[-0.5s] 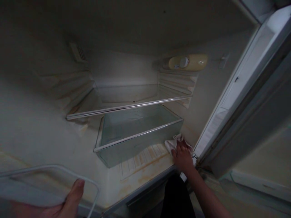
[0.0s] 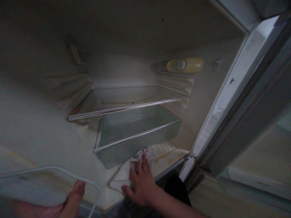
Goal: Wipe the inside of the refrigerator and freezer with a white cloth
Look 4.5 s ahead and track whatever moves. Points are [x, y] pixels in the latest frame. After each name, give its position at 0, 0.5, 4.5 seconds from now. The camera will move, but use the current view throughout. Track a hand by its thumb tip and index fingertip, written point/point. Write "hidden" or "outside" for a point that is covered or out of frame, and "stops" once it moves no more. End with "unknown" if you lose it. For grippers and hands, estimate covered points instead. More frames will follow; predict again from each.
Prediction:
white cloth: [130, 171] [110, 169] [179, 149]
right hand: [124, 188]/[132, 165] [107, 186]/[102, 171] [175, 127]/[166, 124]

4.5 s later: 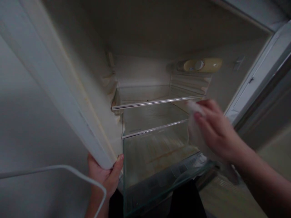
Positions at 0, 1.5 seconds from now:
white cloth: [200, 134] [158, 159]
right hand: [198, 115]/[187, 115] [162, 167]/[159, 157]

